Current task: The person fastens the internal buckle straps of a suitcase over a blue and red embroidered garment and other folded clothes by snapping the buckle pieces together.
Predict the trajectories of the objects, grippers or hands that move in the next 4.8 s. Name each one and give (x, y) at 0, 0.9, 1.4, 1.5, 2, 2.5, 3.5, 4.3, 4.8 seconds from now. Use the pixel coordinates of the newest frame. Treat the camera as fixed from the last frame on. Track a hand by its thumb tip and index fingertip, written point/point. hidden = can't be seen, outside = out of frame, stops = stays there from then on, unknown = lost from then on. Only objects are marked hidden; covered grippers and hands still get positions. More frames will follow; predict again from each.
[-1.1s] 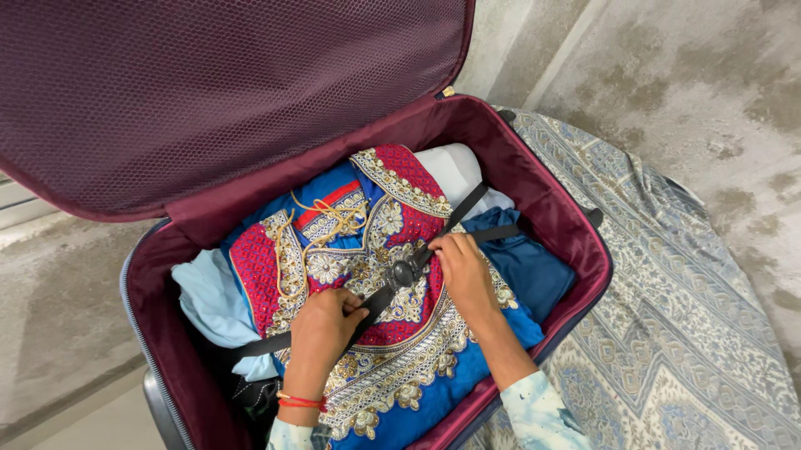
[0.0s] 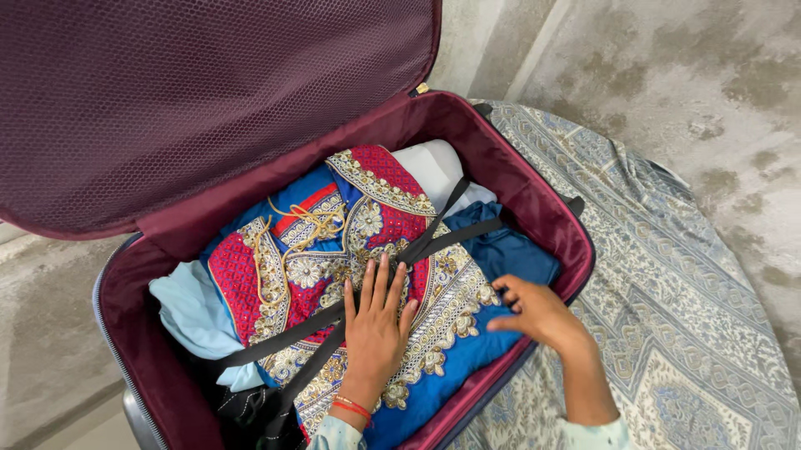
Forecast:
black buckle straps: (396, 266) (366, 299) stops
blue and red embroidered garment: (363, 281) (369, 301) (355, 305) (354, 312) (341, 336) (352, 309) (349, 313) (347, 309) (331, 309)
light blue cloth: (196, 312) (196, 312) (196, 312) (196, 312) (196, 312) (179, 306) (132, 370) (31, 387) (31, 387)
left hand: (415, 301)/(401, 261) (387, 447)/(373, 428) outside/(369, 436) outside/(357, 439) (235, 357)/(230, 341) (230, 269)/(227, 263) (215, 277)/(170, 252) (327, 280)/(302, 236) (332, 279)/(304, 233)
right hand: (491, 322)/(497, 289) (508, 312)/(517, 298) (492, 303)/(500, 276) (488, 315)/(500, 274) (384, 375)/(405, 331) (368, 368)/(374, 354) (436, 301)/(489, 284) (436, 287)/(476, 256) (409, 283)/(433, 241)

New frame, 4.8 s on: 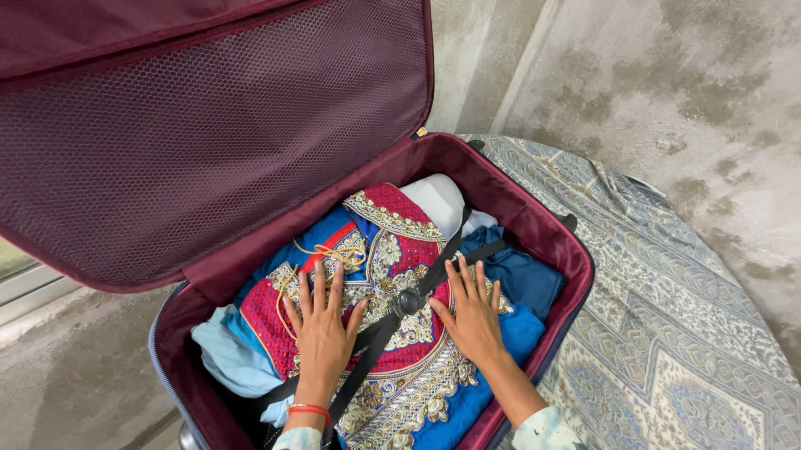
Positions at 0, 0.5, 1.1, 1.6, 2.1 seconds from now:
left hand: (365, 302)/(339, 264) (372, 305)/(349, 266) (360, 303)/(340, 267) (292, 210)/(259, 166) (281, 168)/(243, 110)
right hand: (432, 301)/(449, 261) (373, 279)/(384, 234) (373, 278)/(382, 240) (367, 266)/(373, 235) (329, 230)/(338, 191)

